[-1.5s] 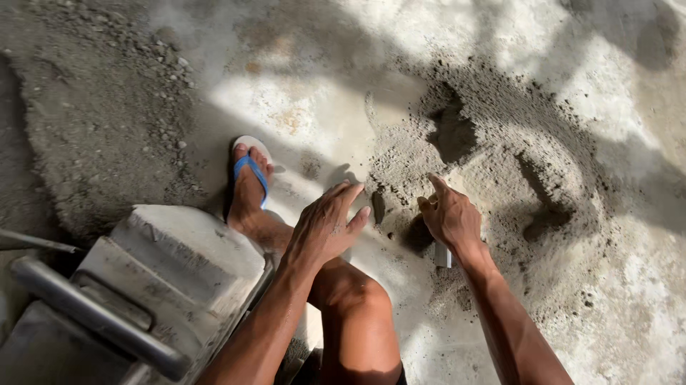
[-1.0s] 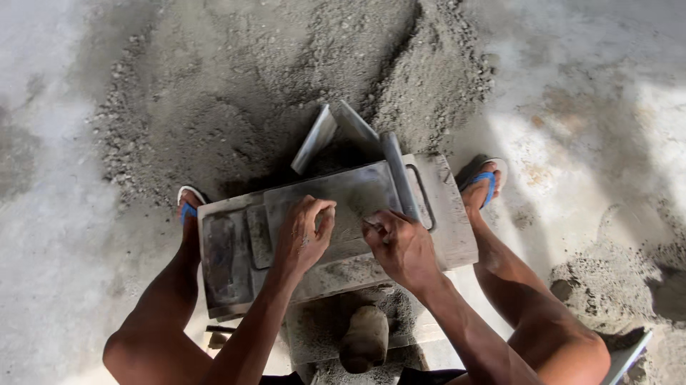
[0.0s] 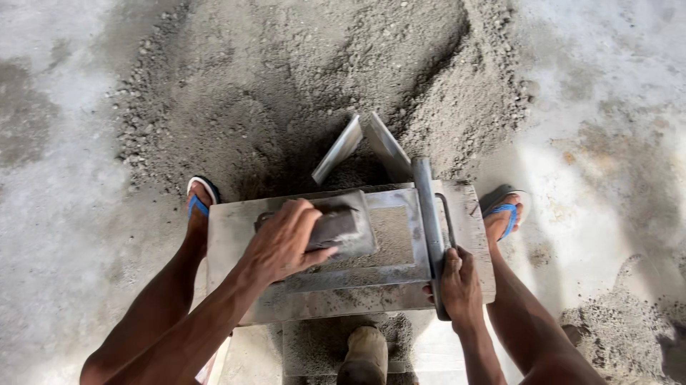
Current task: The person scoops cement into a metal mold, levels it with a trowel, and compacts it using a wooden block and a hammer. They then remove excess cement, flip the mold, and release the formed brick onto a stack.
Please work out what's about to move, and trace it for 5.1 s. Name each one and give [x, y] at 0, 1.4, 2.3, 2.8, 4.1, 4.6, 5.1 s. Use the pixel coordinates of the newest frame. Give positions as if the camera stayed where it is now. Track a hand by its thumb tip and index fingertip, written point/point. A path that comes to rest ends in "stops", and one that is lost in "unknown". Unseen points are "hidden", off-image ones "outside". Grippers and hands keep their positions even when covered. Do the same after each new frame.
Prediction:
gray metal pipe: [431, 237] [401, 278] [375, 282] [375, 275] [372, 288] [368, 281] [458, 287]
dark metal press plate: [327, 230] [342, 242] [337, 238] [338, 238] [341, 240] [344, 241] [349, 240]
left hand: [335, 250]/[316, 219] [368, 261]/[358, 207] [335, 275]/[319, 217] [337, 276]/[319, 216] [335, 276]/[316, 217] [337, 274]/[317, 217] [275, 211]/[254, 194]
right hand: [452, 249]/[450, 248] [381, 261]/[388, 248] [352, 253]/[348, 258] [357, 256]/[365, 260] [352, 257]/[354, 280] [348, 250]/[347, 285] [445, 252]/[450, 282]

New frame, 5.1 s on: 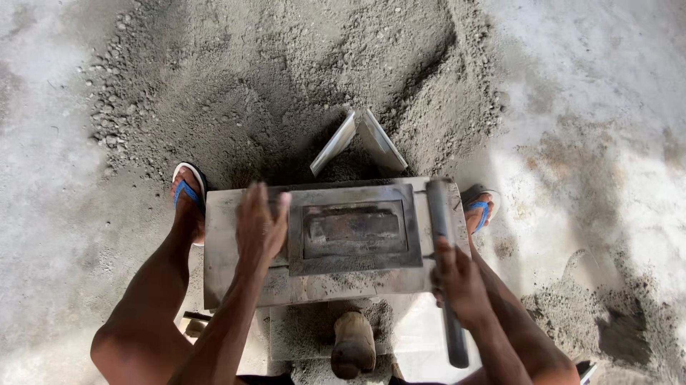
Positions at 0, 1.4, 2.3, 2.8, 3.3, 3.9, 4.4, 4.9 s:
metal brick mold with handles: [354, 229] [343, 212] [356, 322] [348, 315] stops
gray metal pipe: [447, 273] [443, 232] [449, 229] stops
dark metal press plate: [354, 228] [343, 211] outside [354, 374] [361, 370] [233, 253] [231, 247] [231, 247]
freshly molded cement brick: hidden hidden [364, 355] [349, 350] [349, 350] [349, 350] [349, 350] [356, 364]
left hand: [286, 198]/[261, 181] [286, 154]/[283, 168] [294, 308]/[289, 333] [301, 313]/[298, 331] outside/[373, 360] [256, 251]/[231, 248] [260, 279]/[255, 270] [297, 318]/[307, 322]
right hand: [441, 240]/[444, 267] [433, 209]/[424, 210] [428, 301]/[418, 311] [447, 322]/[438, 312] outside/[421, 371] [253, 235]/[240, 214] [366, 271]/[354, 268] [434, 341]/[418, 341]

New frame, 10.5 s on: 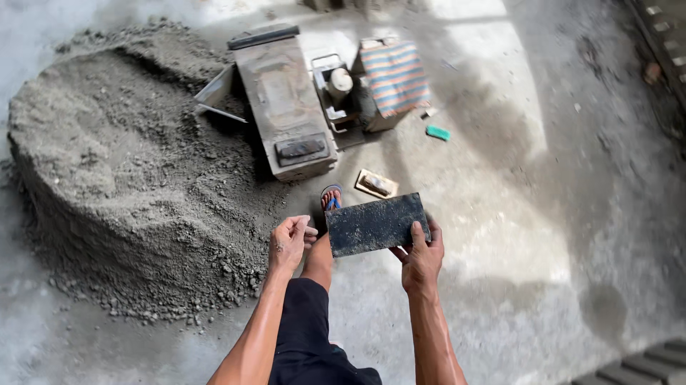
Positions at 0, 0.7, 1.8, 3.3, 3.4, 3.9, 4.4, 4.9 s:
metal brick mold with handles: [334, 96] [334, 96] [334, 96] [348, 99] [347, 90] [292, 93] [291, 100] [291, 100]
black rectangular base plate: [377, 225] [257, 69] [299, 106] [290, 109] [290, 109] [290, 109] hidden hidden
flat metal scooping board: [221, 111] [221, 111] [221, 111] [221, 111] [221, 111] [221, 111] [221, 111] [221, 142]
left hand: [306, 220]/[311, 221] [195, 60]/[205, 77] [289, 102]/[286, 120] [342, 135]/[351, 134] [342, 127]/[352, 125] [293, 127]/[298, 125] [249, 127]/[247, 135] [229, 151]/[228, 154]
right hand: [417, 224]/[425, 216] outside [279, 71]/[270, 69] [323, 63]/[325, 64] [321, 52]/[325, 52] [266, 42]/[271, 47] [239, 59]/[234, 60] [215, 87]/[213, 88]

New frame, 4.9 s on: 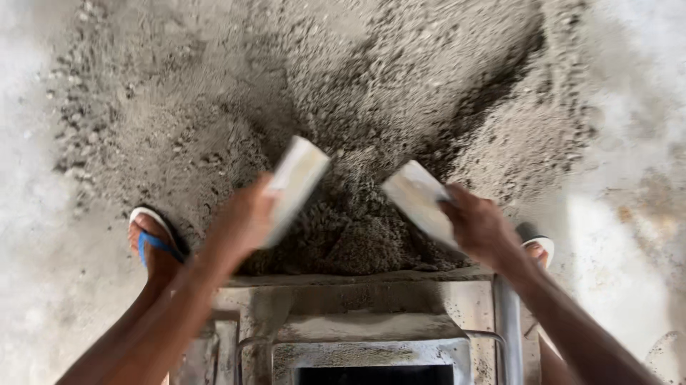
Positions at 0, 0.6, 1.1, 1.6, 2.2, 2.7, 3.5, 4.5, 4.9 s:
flat metal scooping board: [292, 190] [255, 205] [297, 199] [306, 266] [331, 322] outside [251, 304] outside [313, 326]
flat metal scooping board: [423, 205] [376, 197] [403, 192] [485, 239] outside outside [334, 326] outside outside
left hand: [277, 199]/[278, 192] [258, 226]/[257, 230] [293, 219]/[297, 225] [304, 327]/[304, 293] [313, 374]/[309, 340] outside [244, 347]/[230, 306] outside outside/[298, 373]
right hand: [437, 206]/[437, 198] [378, 205]/[375, 218] [401, 210]/[404, 208] [466, 277]/[460, 260] outside outside [365, 339]/[349, 308] outside outside

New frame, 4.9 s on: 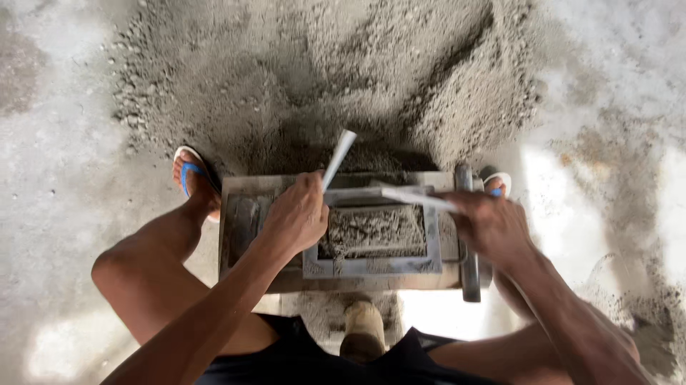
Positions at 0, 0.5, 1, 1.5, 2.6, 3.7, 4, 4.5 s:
gray metal pipe: [467, 233] [467, 233] [467, 233] [467, 233] [467, 233] [467, 233] [466, 233] [487, 233]
flat metal scooping board: [334, 166] [334, 208] [376, 209] [281, 165] [352, 134] stops
flat metal scooping board: [423, 199] [401, 209] [382, 250] [467, 180] [403, 138] stops
wooden tamping block with handle: hidden hidden hidden hidden [168, 340] [253, 189] [397, 212] [411, 225]
left hand: [325, 209]/[325, 188] [355, 252]/[331, 226] [335, 215]/[365, 197] [277, 181]/[269, 167] [163, 251]/[155, 242] [308, 203]/[296, 166] [413, 238]/[399, 206] [423, 248]/[410, 215]
right hand: [448, 211]/[433, 216] [425, 253]/[413, 222] [430, 246]/[418, 247] [465, 199]/[473, 214] [129, 224]/[140, 217] [429, 176]/[427, 177] [453, 218]/[467, 213] [481, 218]/[484, 220]

